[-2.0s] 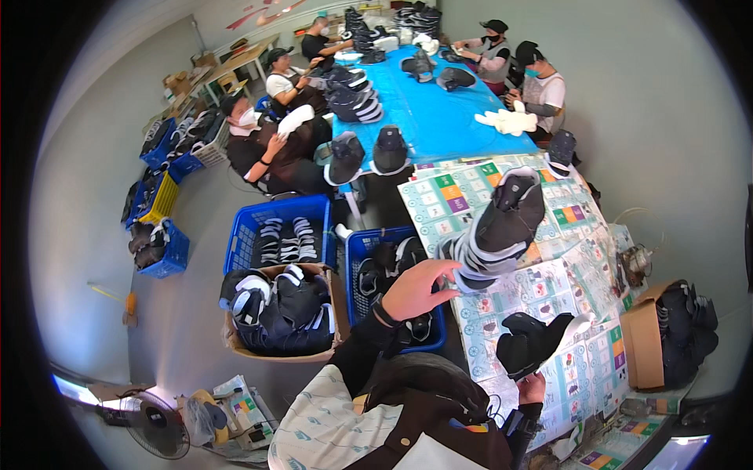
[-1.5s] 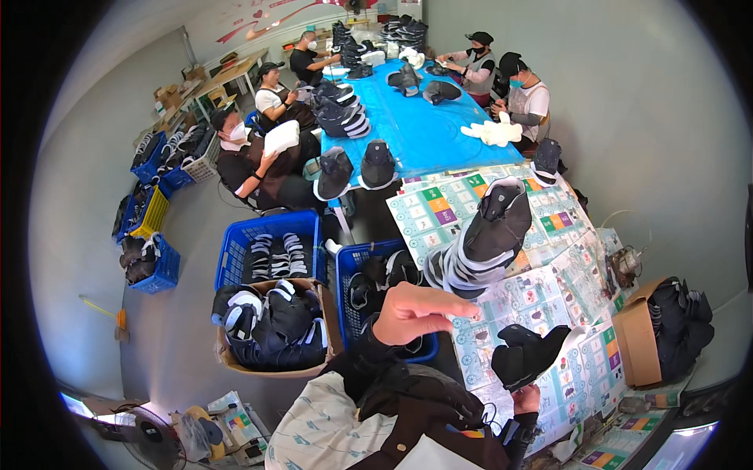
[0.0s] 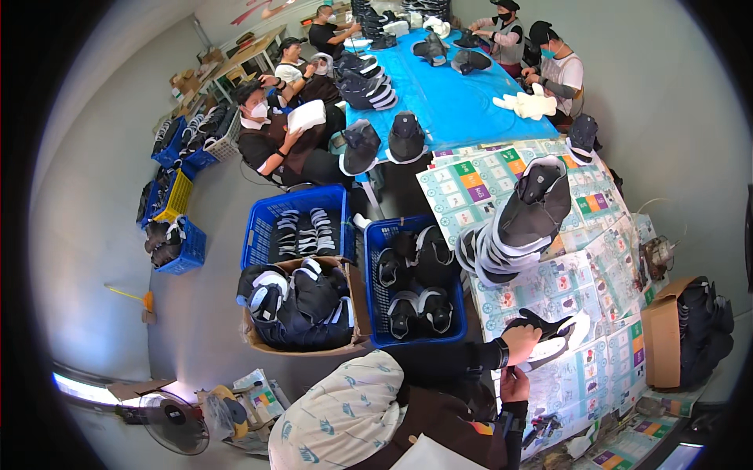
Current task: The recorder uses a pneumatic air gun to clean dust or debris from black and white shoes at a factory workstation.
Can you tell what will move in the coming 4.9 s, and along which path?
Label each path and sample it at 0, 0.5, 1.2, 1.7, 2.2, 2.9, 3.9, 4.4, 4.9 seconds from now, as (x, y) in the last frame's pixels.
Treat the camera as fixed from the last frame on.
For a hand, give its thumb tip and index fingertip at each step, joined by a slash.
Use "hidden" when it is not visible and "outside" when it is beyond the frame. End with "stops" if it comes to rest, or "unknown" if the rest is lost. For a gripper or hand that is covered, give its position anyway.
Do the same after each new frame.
black shoe upper with white lining: (548, 336) (539, 334) (537, 326) (541, 335) (540, 346) (557, 360) (558, 361) (556, 364) (551, 365)
black and red pneumatic air gun: (545, 425) (545, 425) (545, 425) (545, 425) (547, 432) (589, 414) (581, 410) (585, 414) (577, 414)
left hand: (529, 343)/(533, 333) (503, 330)/(508, 326) (466, 324)/(472, 349) (535, 356)/(548, 333) (552, 332)/(550, 328) (561, 346)/(559, 340) (586, 354)/(585, 336) (586, 356)/(589, 340) (578, 357)/(584, 345)
right hand: (517, 365)/(512, 361) (515, 355)/(514, 352) (536, 349)/(535, 343) (516, 433)/(531, 426) (525, 428)/(545, 429) (550, 412)/(551, 407) (548, 403)/(546, 399) stops

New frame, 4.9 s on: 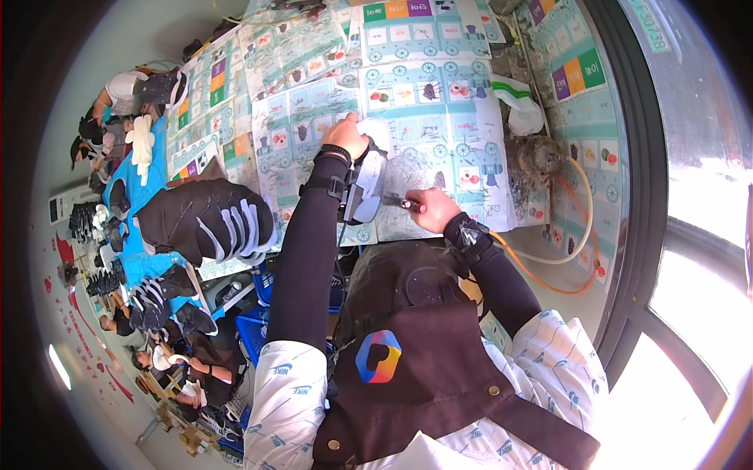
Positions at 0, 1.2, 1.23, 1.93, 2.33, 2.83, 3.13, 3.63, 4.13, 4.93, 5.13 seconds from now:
black shoe upper with white lining: (367, 174) (343, 182) (344, 182) (343, 180) (345, 181) (324, 177) (333, 185) (334, 182) (335, 182) (336, 198) (336, 199)
black and red pneumatic air gun: (404, 203) (367, 204) (366, 209) (364, 204) (364, 207) (384, 196) (368, 194) (363, 204) (371, 206) (369, 206) (366, 220)
left hand: (363, 133)/(353, 118) (329, 164)/(327, 143) (331, 162)/(328, 143) (332, 162)/(323, 154) (337, 164)/(327, 157) (305, 179)/(296, 173) (321, 210)/(308, 205) (337, 202)/(320, 200) (335, 204)/(320, 206) (326, 239)/(317, 236) (328, 238)/(318, 234)
right hand: (415, 201)/(412, 200) (392, 194)/(390, 189) (390, 195)/(388, 191) (393, 189)/(395, 190) (397, 190)/(397, 189) (413, 198)/(401, 188) (393, 183)/(393, 182) (395, 189)/(394, 186) (397, 193)/(396, 190) (385, 208)/(385, 203) (384, 219)/(382, 216)

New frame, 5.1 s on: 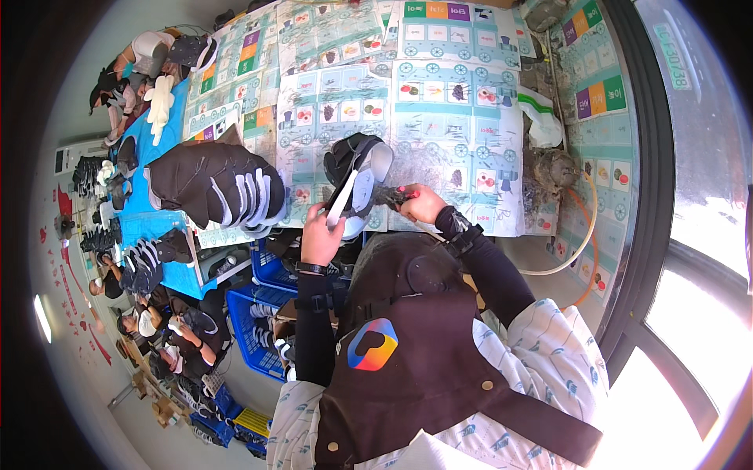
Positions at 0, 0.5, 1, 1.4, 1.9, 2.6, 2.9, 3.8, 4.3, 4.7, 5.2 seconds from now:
black shoe upper with white lining: (358, 180) (359, 180) (357, 180) (356, 189) (319, 136) (347, 169) (364, 188) (342, 158) (342, 153) (342, 152) (330, 148)
black and red pneumatic air gun: (394, 196) (400, 192) (395, 206) (453, 193) (472, 190) (465, 166) (434, 162) (452, 187) (409, 182) (417, 185) (423, 187)
left hand: (343, 217)/(334, 212) (345, 219)/(336, 213) (344, 222)/(333, 214) (327, 179)/(326, 154) (307, 177)/(310, 156) (326, 167)/(321, 156) (358, 172)/(353, 164) (388, 146)/(385, 140) (392, 143)/(386, 138) (392, 143)/(387, 138) (365, 138)/(365, 130)
right hand: (401, 207)/(399, 204) (409, 201)/(406, 201) (406, 216)/(405, 215) (453, 211)/(447, 199) (472, 209)/(466, 196) (464, 186)/(460, 174) (419, 178)/(434, 169) (456, 199)/(456, 193) (418, 188)/(415, 185) (425, 193)/(423, 187) (428, 201)/(426, 195)

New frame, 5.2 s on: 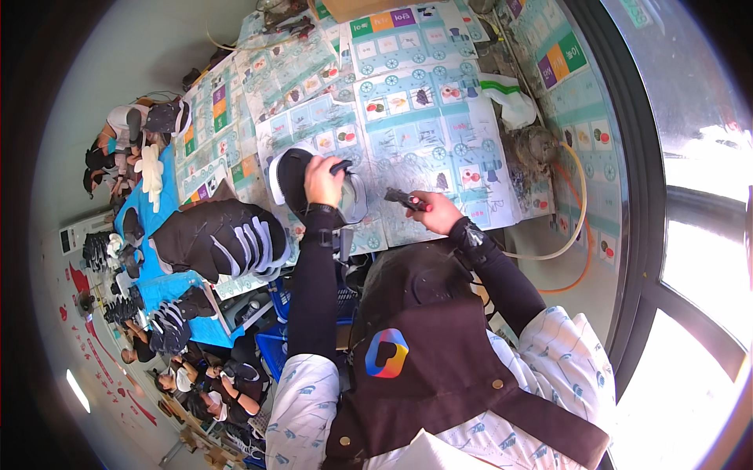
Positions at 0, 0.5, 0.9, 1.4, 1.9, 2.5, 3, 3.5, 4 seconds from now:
black shoe upper with white lining: (311, 184) (329, 160) (327, 168) (332, 195) (336, 209) stops
black and red pneumatic air gun: (406, 200) (406, 190) (404, 189) (401, 203) (398, 203) (396, 213) stops
left hand: (341, 167)/(339, 159) (374, 155)/(365, 148) (373, 164)/(362, 158) (362, 201)/(352, 196) (363, 223)/(354, 220) stops
right hand: (413, 212)/(411, 206) (416, 197)/(416, 192) (409, 193)/(411, 194) (408, 207)/(405, 203) (407, 206)/(406, 202) (405, 217)/(405, 213) (408, 226)/(409, 224) (408, 230)/(412, 230) (407, 224)/(407, 222)

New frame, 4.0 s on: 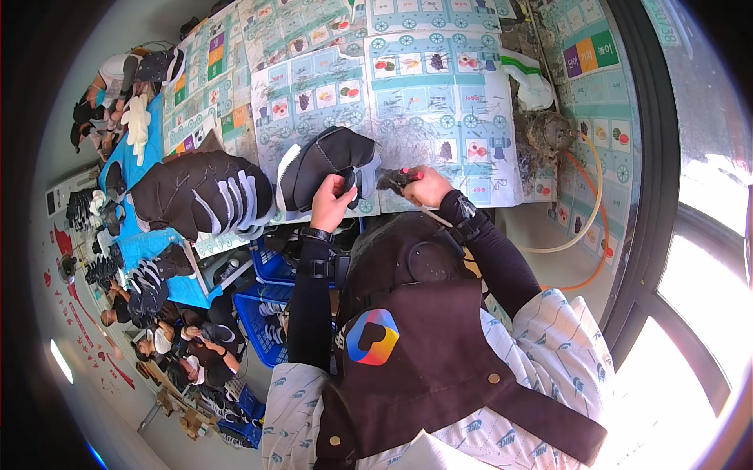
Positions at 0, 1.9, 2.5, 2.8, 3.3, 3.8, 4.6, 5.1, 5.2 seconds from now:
black shoe upper with white lining: (328, 169) (339, 176) (329, 162) (333, 167) (358, 149) (358, 147) (350, 140) stops
black and red pneumatic air gun: (397, 179) (479, 157) (479, 157) (463, 152) (442, 157) (442, 149) (459, 148) (455, 156) (465, 150)
left hand: (355, 185)/(347, 183) (272, 213)/(274, 187) (266, 192)/(272, 183) (289, 168)/(293, 169) (318, 139)/(323, 144) (321, 138)/(325, 143) (313, 142)/(319, 140) (303, 139)/(310, 134) (303, 138)/(310, 134)
right hand: (406, 192)/(406, 189) (402, 134)/(397, 146) (398, 172)/(390, 121) (471, 168)/(476, 148) (448, 171)/(443, 157) (447, 170)/(446, 159) (469, 165)/(467, 155) (468, 171)/(464, 158) (473, 170)/(470, 157)

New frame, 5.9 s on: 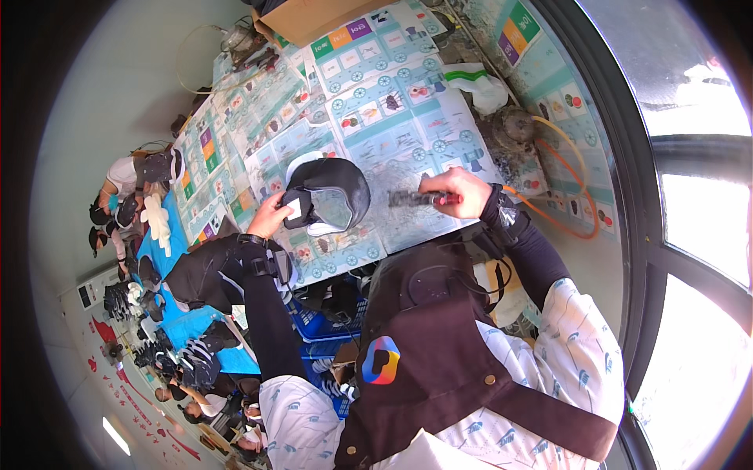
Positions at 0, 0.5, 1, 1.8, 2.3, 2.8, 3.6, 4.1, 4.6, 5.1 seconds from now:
black shoe upper with white lining: (326, 194) (327, 201) (341, 204) (327, 220) (286, 255) (292, 351) (329, 351) (299, 345) (334, 336) (285, 388)
black and red pneumatic air gun: (422, 199) (428, 204) (420, 205) (439, 159) (418, 166) (415, 178) stops
left hand: (292, 207)/(295, 192) (295, 209)/(297, 197) (309, 206)/(310, 195) (324, 226)/(318, 222) (281, 269)/(284, 273) (297, 351)/(300, 350) (334, 352)/(340, 351) (308, 337)/(313, 336) (324, 328)/(320, 334) (194, 407)/(191, 403)
right hand: (444, 202)/(429, 194) (448, 200)/(438, 194) (440, 202)/(425, 196) (437, 177)/(438, 150) (430, 155)/(423, 144) (425, 165)/(420, 157) (402, 188)/(397, 178) (390, 172)/(385, 165) (406, 191)/(404, 183) (419, 200)/(416, 193)

